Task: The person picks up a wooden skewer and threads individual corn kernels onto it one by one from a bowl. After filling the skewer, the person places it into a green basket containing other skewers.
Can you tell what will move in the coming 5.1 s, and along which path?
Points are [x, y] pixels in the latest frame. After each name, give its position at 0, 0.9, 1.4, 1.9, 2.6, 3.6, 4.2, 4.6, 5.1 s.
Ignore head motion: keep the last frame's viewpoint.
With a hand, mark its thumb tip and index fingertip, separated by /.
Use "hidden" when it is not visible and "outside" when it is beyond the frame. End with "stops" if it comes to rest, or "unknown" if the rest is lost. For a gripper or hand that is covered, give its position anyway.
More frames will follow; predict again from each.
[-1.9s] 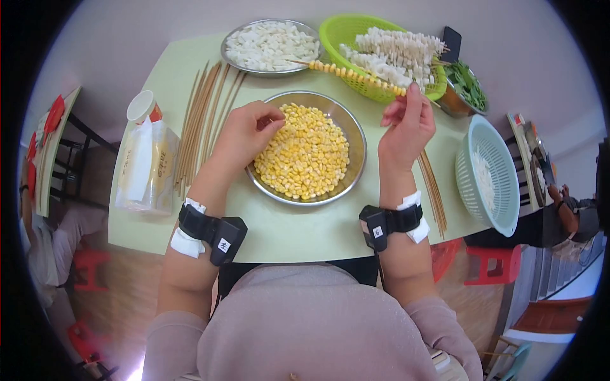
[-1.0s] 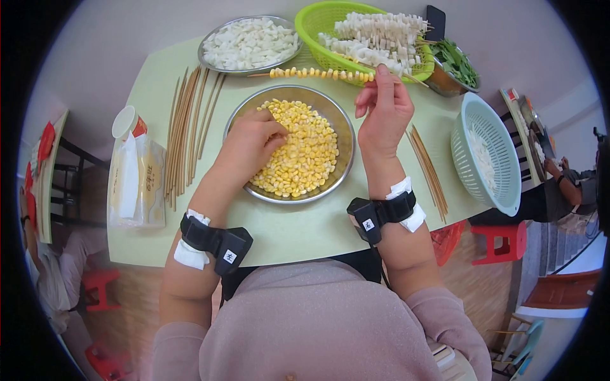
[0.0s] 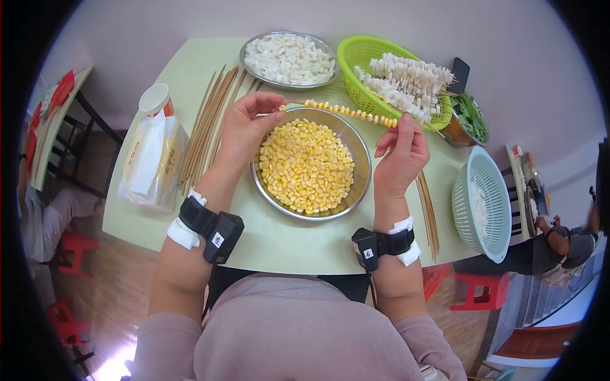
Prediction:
wooden skewer full of corn kernels: [355, 113] [345, 116] [343, 117] [334, 120] [322, 121] [365, 106] [361, 109] [350, 114] [345, 115]
left hand: [284, 116]/[281, 101] [279, 113]/[277, 98] [279, 113]/[278, 98] [276, 114]/[279, 102] [276, 114]/[278, 101] [304, 178]/[308, 170] [275, 108]/[276, 100] [271, 104]/[271, 98] [273, 103]/[271, 96]
right hand: [408, 117]/[395, 124] [398, 120]/[385, 130] [399, 121]/[386, 131] [373, 127]/[370, 133] [356, 133]/[354, 134] [416, 116]/[404, 124] [416, 118]/[403, 125] [406, 117]/[392, 127] [401, 118]/[387, 128]

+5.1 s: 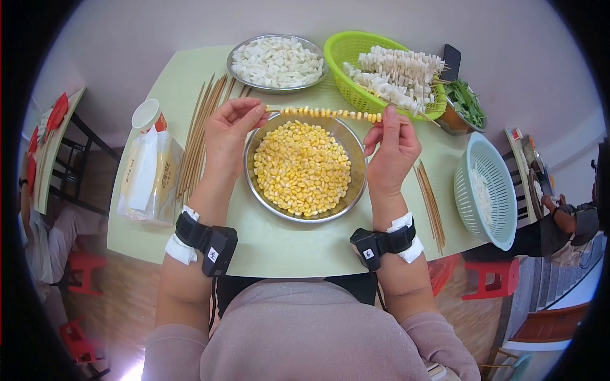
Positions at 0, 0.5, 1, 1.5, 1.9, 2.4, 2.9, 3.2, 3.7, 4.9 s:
wooden skewer full of corn kernels: [334, 113] [331, 113] [315, 108] [311, 106] [311, 108] [354, 95] [349, 99] [349, 99] [349, 98] [328, 108]
left hand: [260, 109]/[258, 102] [261, 108]/[259, 101] [240, 97]/[238, 89] [237, 97]/[235, 86] [242, 99]/[240, 87] [263, 109]/[263, 102] [281, 153]/[283, 145] [282, 153]/[284, 146] [286, 157]/[284, 150] [253, 107]/[253, 103]
right hand: [391, 110]/[377, 122] [386, 114]/[376, 122] [368, 119]/[361, 121] [370, 114]/[357, 127] [369, 113]/[354, 133] [405, 109]/[394, 122] [402, 107]/[393, 120] [400, 108]/[391, 120] [401, 107]/[391, 120] [387, 108]/[374, 123]

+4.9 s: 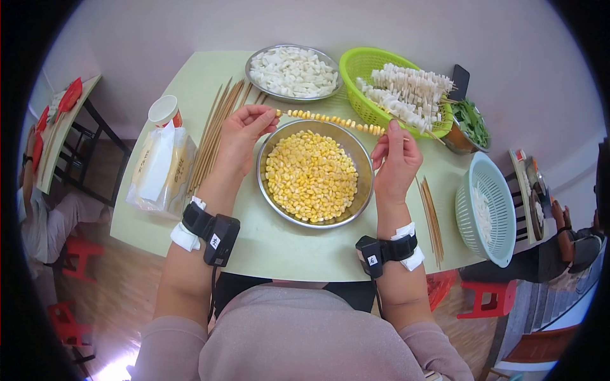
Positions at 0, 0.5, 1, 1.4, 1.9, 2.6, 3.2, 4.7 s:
wooden skewer full of corn kernels: [341, 121] [337, 122] [321, 121] [310, 124] [318, 119] [345, 103] [340, 103] [382, 108]
left hand: [271, 113]/[271, 110] [274, 112]/[272, 108] [259, 103]/[259, 98] [257, 103]/[256, 98] [260, 105]/[258, 96] [302, 156]/[306, 154] [312, 180]/[319, 176] [309, 170]/[316, 168]
right hand: [396, 124]/[384, 138] [388, 128]/[378, 139] [367, 131]/[360, 146] [350, 140]/[343, 160] [366, 132]/[352, 149] [395, 127]/[383, 142] [398, 131]/[379, 147] [411, 161]/[412, 165]

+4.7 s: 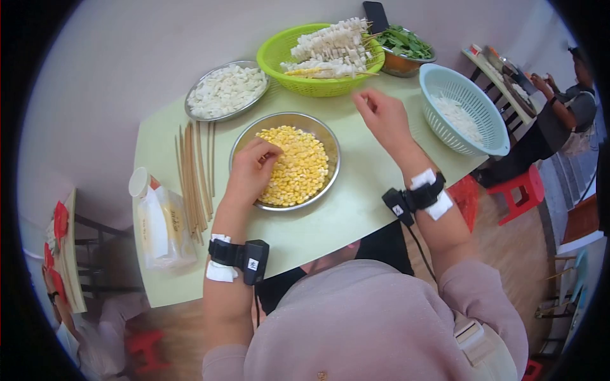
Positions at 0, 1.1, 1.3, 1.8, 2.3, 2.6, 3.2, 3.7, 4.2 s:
thin wooden skewer: hidden [416, 146] [416, 146] [417, 150] [438, 151] [424, 118] [258, 118] [263, 79] [274, 133]
left hand: [273, 158]/[278, 153] [274, 155]/[278, 152] [274, 154]/[278, 151] [270, 152]/[274, 147] [269, 152]/[271, 143] [263, 148]/[260, 137] [250, 142]/[245, 132] [251, 144]/[245, 133] [246, 140]/[241, 130]
right hand: [357, 99]/[362, 103] [438, 168]/[440, 167] [436, 167]/[438, 165] [440, 161]/[439, 160] [451, 156]/[450, 154] [444, 113]/[443, 111] [284, 76]/[285, 74] [299, 57]/[297, 45] [274, 99]/[273, 87]

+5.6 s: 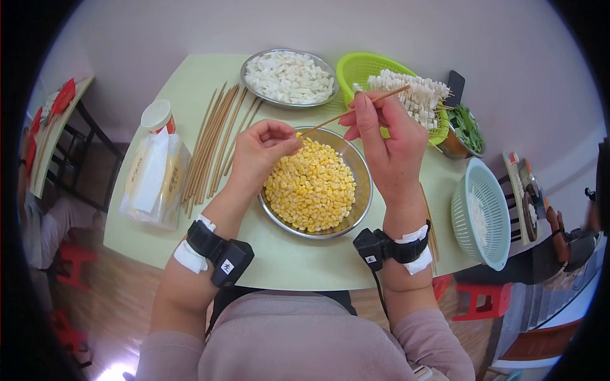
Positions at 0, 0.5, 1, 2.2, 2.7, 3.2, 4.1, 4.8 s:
thin wooden skewer: [345, 114] [318, 139] [308, 144] [305, 130] [278, 112] [320, 91] [329, 140] [322, 142]
yellow corn kernel: [298, 136] [279, 119] [272, 115] [267, 111] [287, 117] [341, 95] hidden hidden
left hand: [296, 141]/[291, 131] [277, 125]/[272, 119] [272, 122]/[268, 115] [268, 118]/[263, 111] [283, 127]/[278, 117] [284, 124]/[281, 115] [285, 169]/[289, 164] [286, 169]/[288, 164]
right hand: [356, 104]/[358, 107] [317, 146]/[323, 140] [311, 152]/[311, 148] [305, 137]/[311, 134] [297, 132]/[306, 135] [346, 109]/[350, 113] [350, 115]/[357, 120] [338, 120]/[344, 125]

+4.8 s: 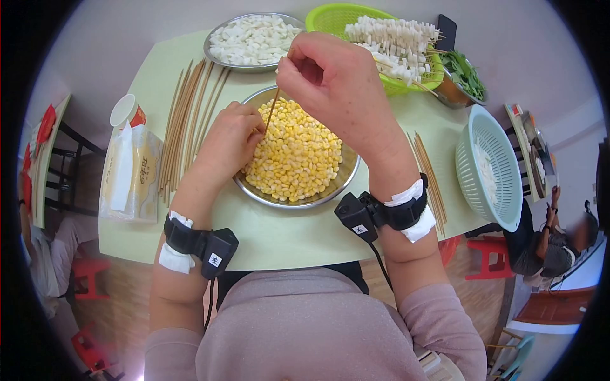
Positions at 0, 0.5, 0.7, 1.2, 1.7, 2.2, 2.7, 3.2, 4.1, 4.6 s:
thin wooden skewer: [275, 97] [335, 53] [334, 56] [341, 51] [321, 60] [302, 69] [287, 73] [271, 76] [251, 81] [251, 83]
yellow corn kernel: hidden [373, 35] [379, 37] [407, 35] [367, 42] [313, 58] [292, 71] [280, 82] [269, 95] [271, 99]
yellow corn kernel: hidden [268, 98] [269, 98] [263, 84] [263, 89] [255, 85] [245, 80] [223, 77] [198, 70] [205, 72]
left hand: [256, 136]/[258, 131] [261, 103]/[261, 95] [262, 104]/[262, 93] [251, 94]/[255, 90] [256, 97]/[258, 94] [251, 95]/[253, 92] [241, 89]/[243, 85] [227, 83]/[225, 82] [197, 82]/[198, 77] [202, 82]/[200, 78]
right hand: [289, 66]/[301, 72] [383, 26]/[388, 34] [392, 27]/[396, 39] [415, 26]/[417, 34] [361, 36]/[372, 44] [328, 57]/[342, 61] [307, 78]/[323, 78] [294, 89]/[308, 88] [284, 104]/[298, 109] [282, 105]/[302, 113]

